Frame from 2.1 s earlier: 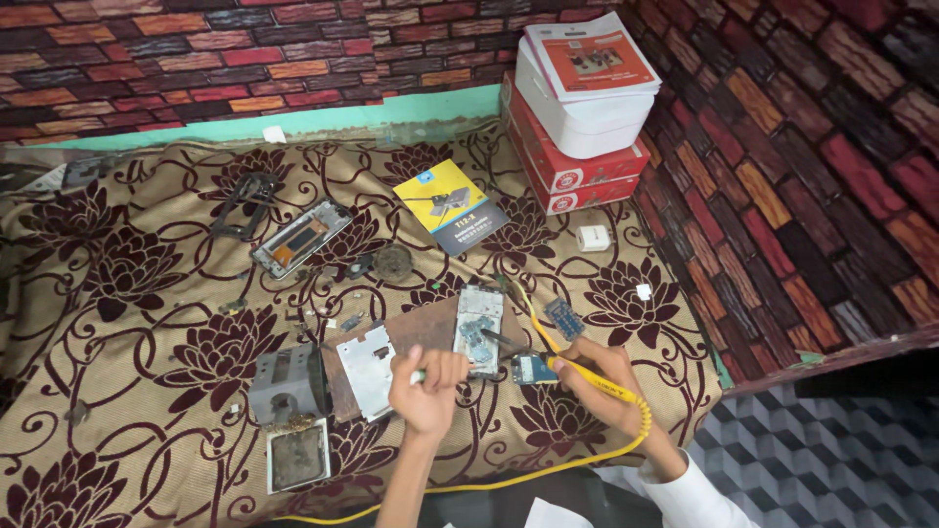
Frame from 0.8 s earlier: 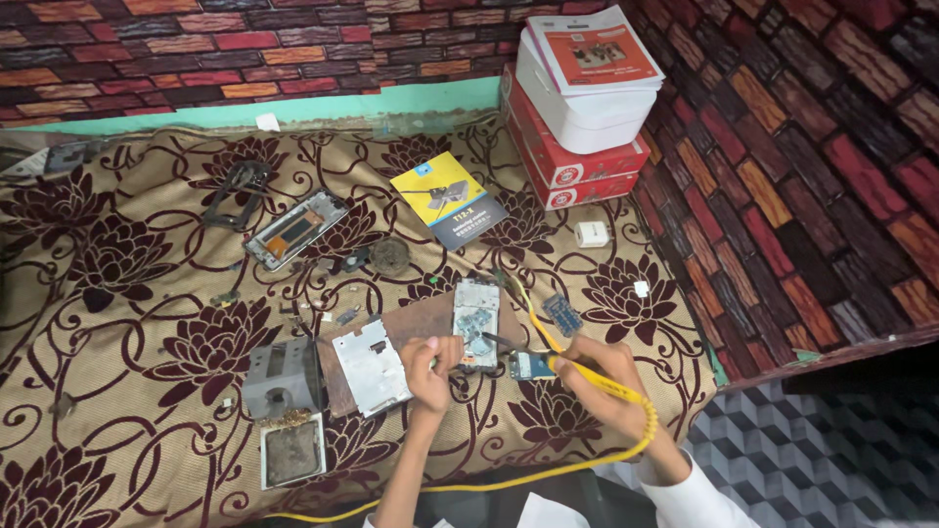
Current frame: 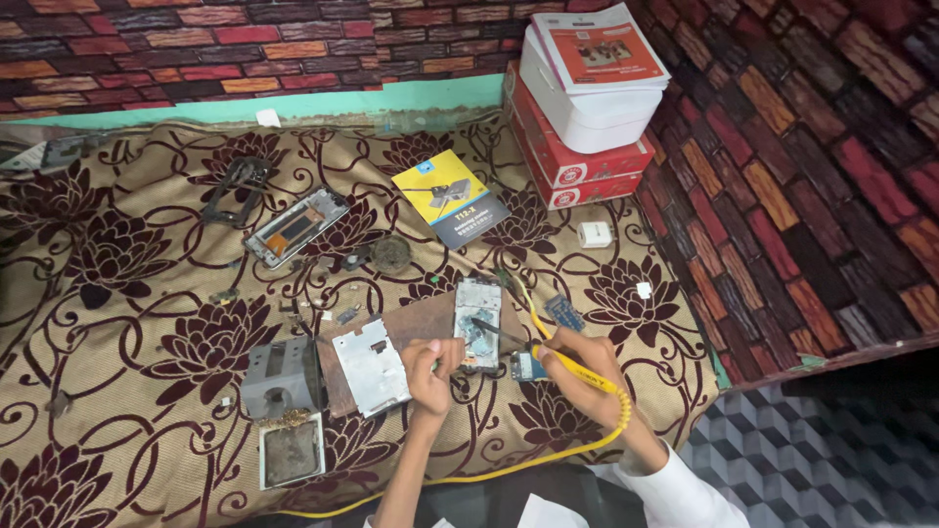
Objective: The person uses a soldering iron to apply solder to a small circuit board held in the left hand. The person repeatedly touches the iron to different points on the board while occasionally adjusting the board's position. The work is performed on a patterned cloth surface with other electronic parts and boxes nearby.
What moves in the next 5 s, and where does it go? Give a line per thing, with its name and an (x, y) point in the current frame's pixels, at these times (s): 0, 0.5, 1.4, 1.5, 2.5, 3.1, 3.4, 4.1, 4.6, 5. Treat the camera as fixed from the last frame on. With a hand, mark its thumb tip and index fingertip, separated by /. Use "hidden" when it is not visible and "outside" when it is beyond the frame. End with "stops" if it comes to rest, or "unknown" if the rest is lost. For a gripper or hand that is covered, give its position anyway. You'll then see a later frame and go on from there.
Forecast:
yellow soldering iron: (558, 359) (553, 347) (557, 355) (556, 355) (561, 339) (557, 322) stops
thin silvery solder wire: (436, 365) (421, 355) (443, 353) (444, 352) (446, 342) (446, 337) (449, 331) (453, 330) (447, 332) (443, 329)
left hand: (432, 344)/(433, 374) (415, 334)/(423, 362) (436, 331)/(442, 361) (436, 328)/(443, 359) (436, 316)/(441, 349) (439, 315)/(446, 347) (441, 308)/(453, 335) (445, 308)/(451, 340) (443, 307)/(447, 341) (435, 307)/(442, 340)
right hand: (543, 354)/(550, 361) (536, 346)/(545, 351) (541, 349)/(548, 357) (542, 349)/(551, 357) (547, 336)/(558, 342) (544, 323)/(556, 330) stops

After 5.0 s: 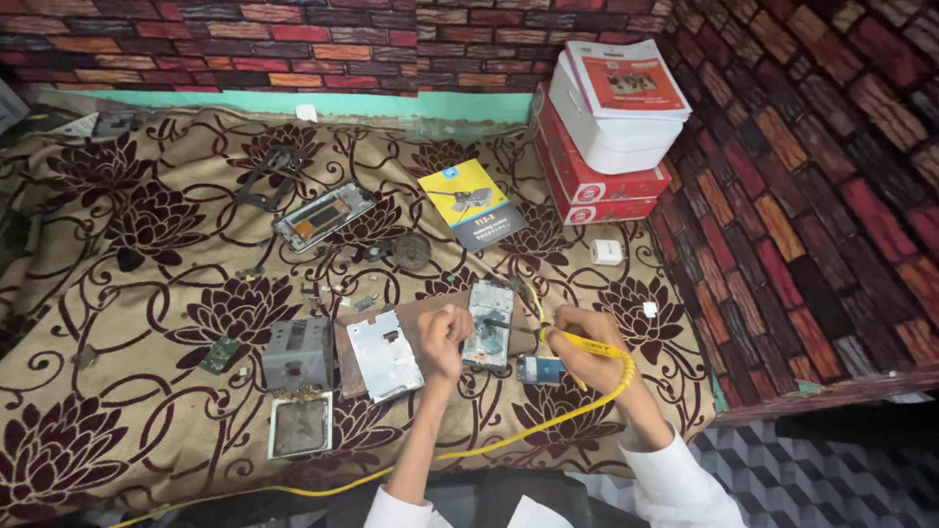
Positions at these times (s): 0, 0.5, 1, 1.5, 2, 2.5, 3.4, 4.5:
yellow soldering iron: (563, 337) (561, 330) (561, 330) (560, 333) (564, 335) (564, 335) (596, 340) (632, 346)
thin silvery solder wire: (449, 330) (458, 328) (391, 307) (324, 286) (255, 265) (227, 308) (443, 311) hidden
left hand: (444, 308)/(447, 341) (454, 304)/(458, 337) (443, 293)/(448, 329) (310, 248)/(289, 214) (278, 271)/(267, 264) (256, 301)/(239, 296) (443, 322)/(441, 296) (514, 390)/(522, 371)
right hand: (551, 333)/(565, 343) (551, 330)/(563, 337) (548, 330)/(564, 336) (544, 333)/(559, 340) (552, 335)/(567, 342) (550, 333)/(567, 339) (586, 335)/(587, 342) (626, 339)/(625, 344)

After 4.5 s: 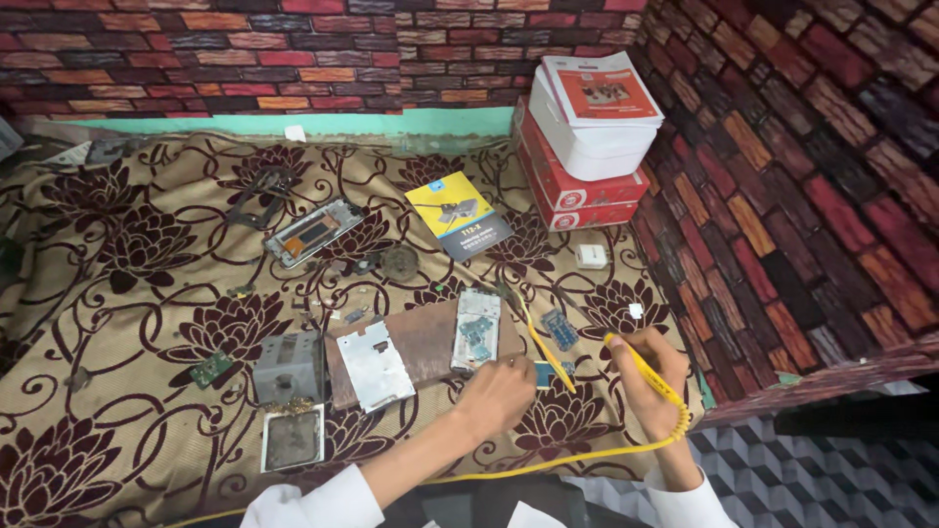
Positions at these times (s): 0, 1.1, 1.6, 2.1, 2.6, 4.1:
yellow soldering iron: (622, 348) (608, 353) (593, 345) (594, 348) (585, 354) (553, 359)
blue phone motherboard with metal shields: (544, 374) (414, 351) (128, 394) hidden hidden hidden
left hand: (510, 397)/(517, 378) (404, 351)/(434, 329) (82, 403)/(127, 375) outside (10, 520)/(92, 521) (432, 321)/(436, 335)
right hand: (615, 341)/(615, 346) (603, 350)/(602, 357) (588, 341)/(587, 348) (588, 342)/(589, 349) (578, 349)/(579, 356) (542, 356)/(548, 363)

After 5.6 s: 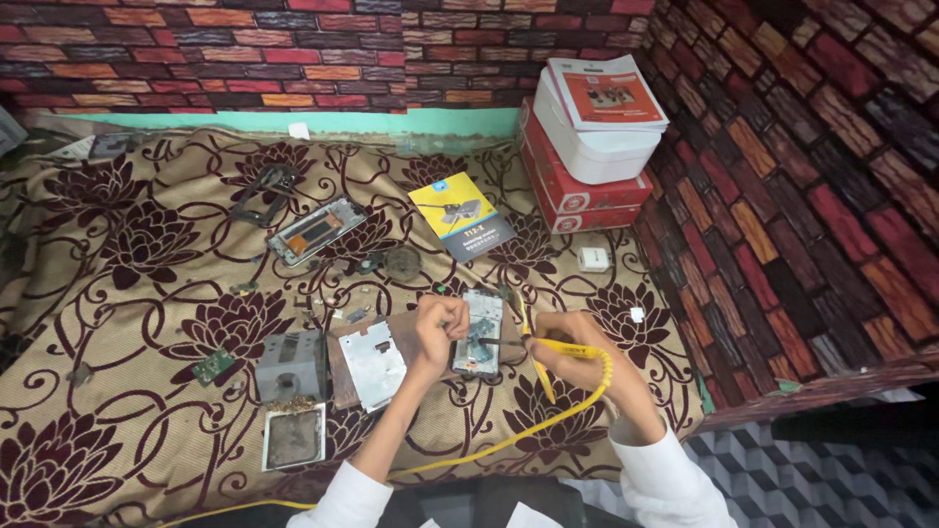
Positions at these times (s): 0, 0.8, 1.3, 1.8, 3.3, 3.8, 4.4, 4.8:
yellow soldering iron: (546, 343) (576, 339) (555, 379) (558, 382) (544, 408) (537, 376) (526, 315) (517, 313)
left hand: (448, 312)/(444, 329) (449, 311)/(445, 328) (450, 311)/(445, 329) (449, 313)/(445, 330) (436, 333)/(432, 347) stops
right hand: (530, 349)/(552, 353) (560, 335)/(568, 348) (545, 380)/(555, 388) (550, 380)/(558, 387) (529, 406)/(538, 407) (522, 373)/(530, 379) (509, 324)/(528, 322) (502, 325)/(515, 319)

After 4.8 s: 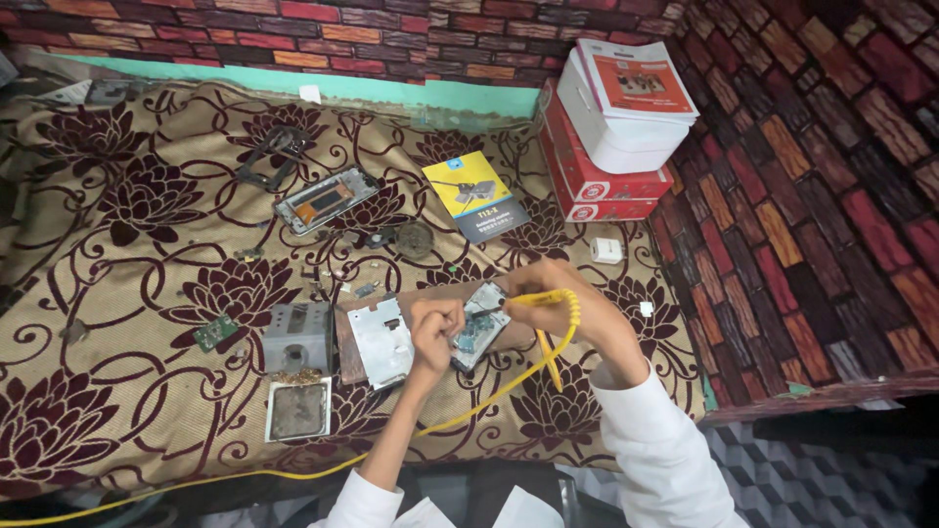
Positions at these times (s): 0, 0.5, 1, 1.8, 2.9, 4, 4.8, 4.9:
yellow soldering iron: (525, 299) (533, 302) (532, 309) (535, 316) stops
left hand: (444, 317)/(439, 333) (438, 325)/(434, 338) (456, 342)/(452, 345) (437, 337)/(436, 339) (440, 332)/(432, 344) (443, 341)/(437, 350) stops
right hand: (510, 310)/(522, 305) (516, 308)/(534, 303) (518, 313)/(539, 310) (517, 321)/(532, 317) (517, 311)/(529, 300) (526, 324)/(529, 300) stops

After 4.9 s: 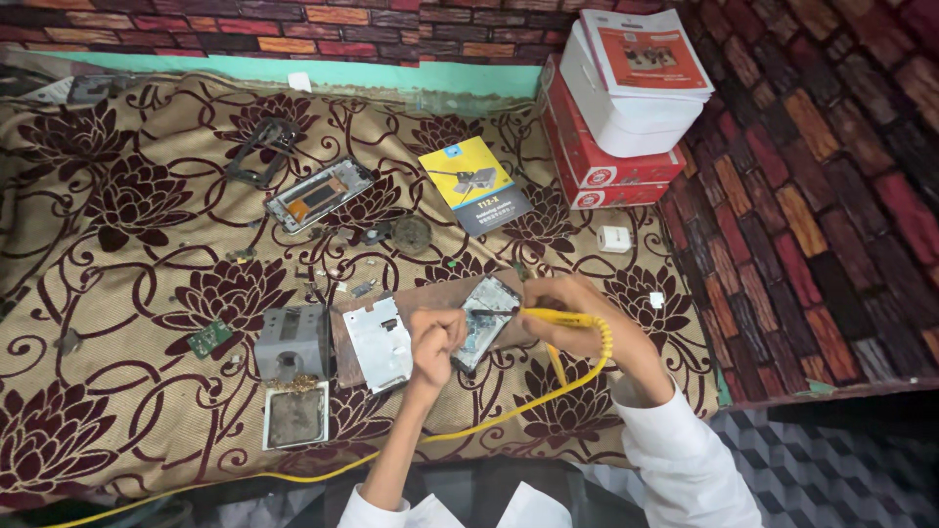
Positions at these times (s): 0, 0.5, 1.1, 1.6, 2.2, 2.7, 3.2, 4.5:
yellow soldering iron: (540, 314) (566, 339) (580, 370) (566, 368) (561, 354) (553, 335) (557, 322) (570, 341)
right hand: (526, 320)/(531, 302) (560, 355)/(557, 331) (582, 367)/(584, 367) (561, 370)/(564, 368) (554, 347)/(567, 366) (538, 334)/(554, 342) (551, 318)/(563, 328) (565, 336)/(573, 350)

